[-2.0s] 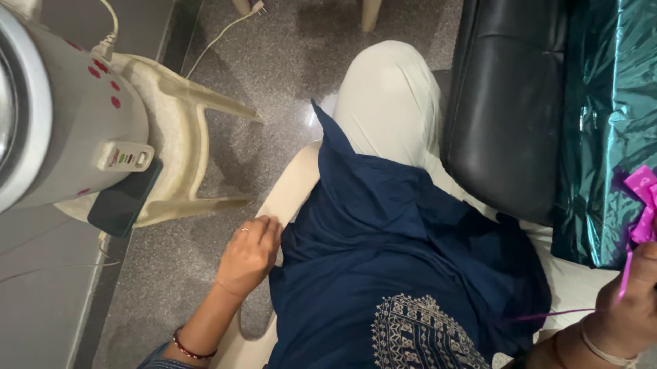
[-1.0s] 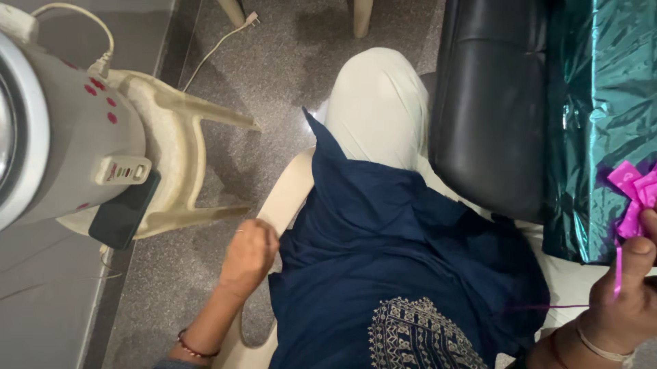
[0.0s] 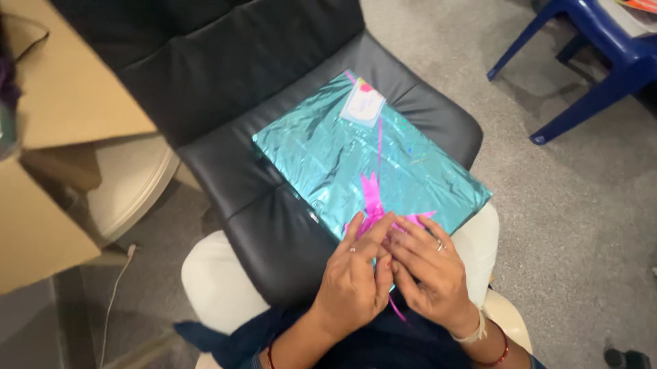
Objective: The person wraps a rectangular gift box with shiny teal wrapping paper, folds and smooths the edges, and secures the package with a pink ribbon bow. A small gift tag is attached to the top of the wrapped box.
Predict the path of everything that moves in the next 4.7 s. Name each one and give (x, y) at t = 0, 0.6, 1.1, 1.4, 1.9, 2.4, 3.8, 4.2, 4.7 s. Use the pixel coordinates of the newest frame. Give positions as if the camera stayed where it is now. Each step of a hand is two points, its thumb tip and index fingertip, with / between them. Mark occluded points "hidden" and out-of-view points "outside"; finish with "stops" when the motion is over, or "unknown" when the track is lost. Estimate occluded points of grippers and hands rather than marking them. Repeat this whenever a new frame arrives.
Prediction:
pink ribbon bow: (376, 217) (384, 227) (383, 226) (384, 229) (387, 228) stops
clear tape strip: hidden (391, 246) (388, 246) (405, 253) (401, 246) (410, 198) (381, 186) stops
left hand: (389, 254)/(381, 238) (380, 250)/(372, 244) (384, 251)/(375, 246) (384, 252)/(378, 251) (386, 254)/(377, 249) (404, 272)/(393, 236) (407, 279)/(396, 243) stops
right hand: (394, 259)/(388, 241) (404, 260)/(401, 230) (397, 258)/(391, 243) (413, 271)/(419, 261) (413, 253)/(406, 244) (419, 204)/(410, 195) (404, 213)/(383, 184) (403, 221)/(377, 188) (403, 215)/(373, 190)

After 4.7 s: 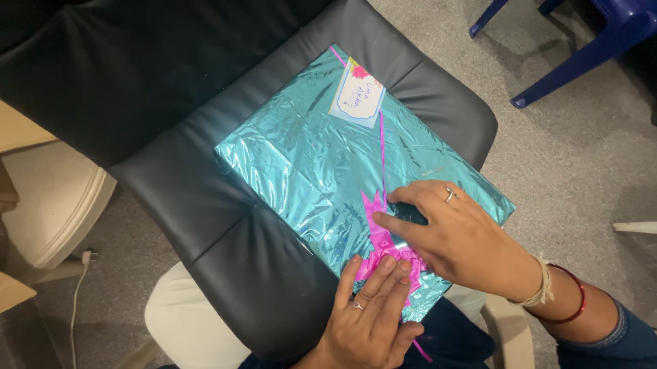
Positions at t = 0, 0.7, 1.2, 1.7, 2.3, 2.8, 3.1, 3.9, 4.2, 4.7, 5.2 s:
pink ribbon bow: (392, 257) (394, 261) (393, 262) (397, 263) (406, 274) (405, 272) (404, 272) (396, 275) (397, 273) stops
clear tape strip: (383, 209) (387, 214) (388, 217) (392, 202) (400, 196) (398, 197) (387, 203) (367, 221) (368, 221) (369, 219) (366, 216)
left hand: (421, 327)/(403, 277) (415, 321)/(404, 280) (411, 309)/(405, 288) (406, 304)/(406, 278) (391, 267)/(390, 242) (391, 263)/(378, 233) (391, 260)/(352, 216) (391, 260)/(330, 215) (391, 255)/(363, 225) (392, 256)/(370, 235) (393, 256)/(361, 221)
right hand: (410, 243)/(374, 219) (412, 247)/(383, 225) (412, 246)/(394, 223) (411, 202)/(406, 195) (412, 197)/(408, 186) (411, 200)/(408, 187) (398, 205)/(395, 191) (392, 246)/(371, 222) (398, 246)/(370, 231) (403, 246)/(376, 230) (396, 228)/(369, 213)

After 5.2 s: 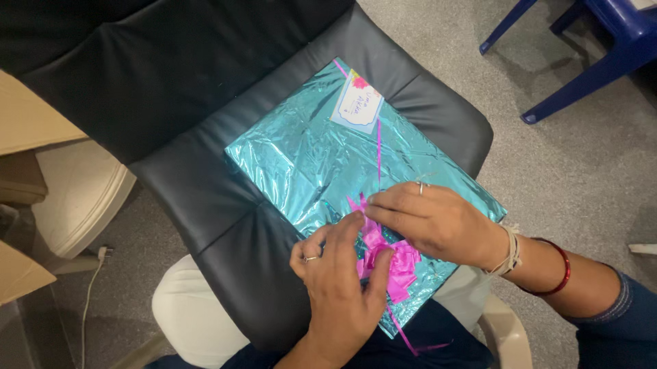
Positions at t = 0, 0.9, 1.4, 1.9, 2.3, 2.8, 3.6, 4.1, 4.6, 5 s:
pink ribbon bow: (393, 262) (396, 258) (397, 259) (399, 261) (399, 261) (399, 261) (399, 259) (396, 250) (394, 248) (396, 255)
left hand: (389, 251)/(360, 216) (391, 254)/(370, 223) (392, 254)/(368, 220) (391, 254)/(359, 215) (386, 253)/(352, 212) (351, 265)/(360, 249) (378, 330)/(396, 304) (399, 342)/(408, 292) (397, 338)/(407, 293) (395, 338)/(409, 294)
right hand: (393, 225)/(367, 208) (422, 237)/(384, 215) (414, 234)/(376, 212) (415, 234)/(383, 214) (438, 243)/(419, 231) (431, 331)/(407, 313) (409, 333)/(415, 330) (409, 340)/(402, 341) (409, 352)/(403, 352) (412, 342)/(416, 344)

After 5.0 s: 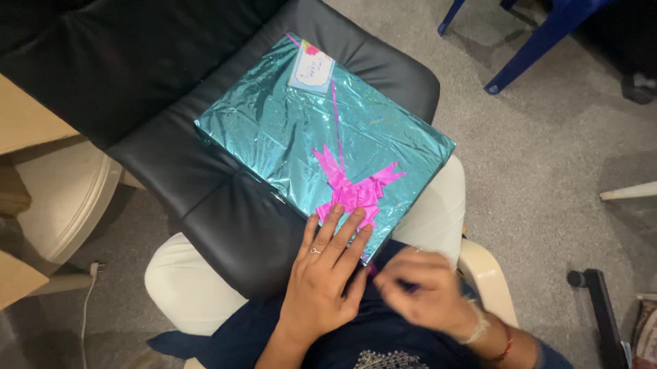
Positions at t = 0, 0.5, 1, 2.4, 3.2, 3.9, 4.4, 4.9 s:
clear tape strip: hidden (379, 119) (381, 110) (442, 233) (420, 253) hidden hidden hidden
left hand: (365, 270)/(370, 225) (364, 270)/(368, 226) (361, 267)/(366, 223) (356, 284)/(360, 262) (404, 297)/(404, 284) (390, 305)/(387, 309) (366, 296)/(362, 290) (336, 253)/(324, 215)
right hand: (383, 275)/(386, 276) (381, 129)/(379, 116) (388, 103)/(391, 102) (452, 216)/(449, 206) (427, 246)/(423, 245) (393, 295)/(383, 293) (375, 289)/(373, 287) (370, 285)/(369, 284)

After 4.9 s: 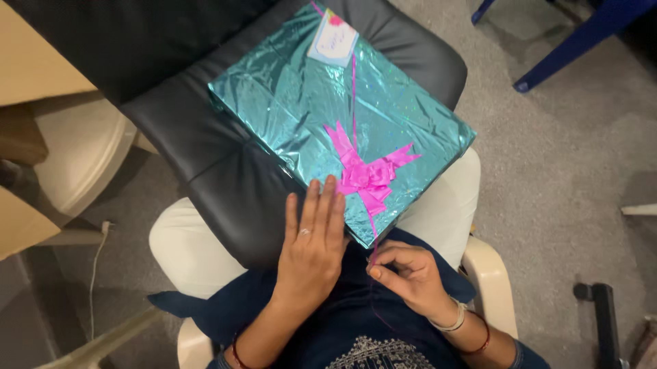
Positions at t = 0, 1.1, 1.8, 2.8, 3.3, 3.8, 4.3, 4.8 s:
teal foil-wrapped gift box: (343, 117) (382, 53) outside outside outside outside outside outside
pink ribbon bow: (368, 176) (365, 44) outside outside outside outside outside outside
clear tape strip: hidden hidden hidden hidden hidden hidden (302, 17) (288, 3)
left hand: (343, 235)/(335, 195) (387, 153)/(385, 84) outside outside outside outside outside outside
right hand: (373, 271)/(373, 270) (386, 160)/(394, 159) (312, 43)/(305, 46) (249, 29)/(251, 36) (263, 19)/(264, 25) outside/(278, 13) (313, 0)/outside outside

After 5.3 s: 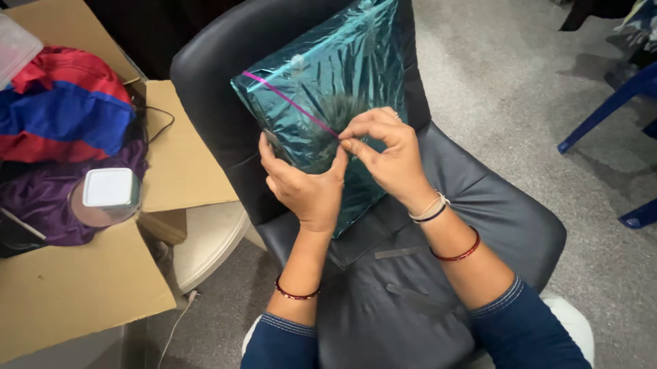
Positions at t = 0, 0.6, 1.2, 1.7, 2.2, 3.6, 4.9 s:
teal foil-wrapped gift box: (326, 103) (324, 105) (331, 104) (338, 107) (335, 107) (455, 156) (426, 271)
pink ribbon bow: (296, 106) (294, 107) (297, 106) (307, 110) (312, 113) (389, 156) (376, 364)
left hand: (343, 142)/(264, 133) (346, 145)/(264, 136) (349, 148)/(270, 138) (352, 151)/(275, 142) (348, 148)/(277, 139) (389, 223)/(355, 180) (327, 276)/(347, 304)
right hand: (344, 145)/(347, 137) (350, 137)/(349, 114) (346, 137)/(355, 101) (350, 142)/(384, 89) (359, 131)/(385, 89) (460, 209)/(430, 215) (518, 324)/(473, 266)

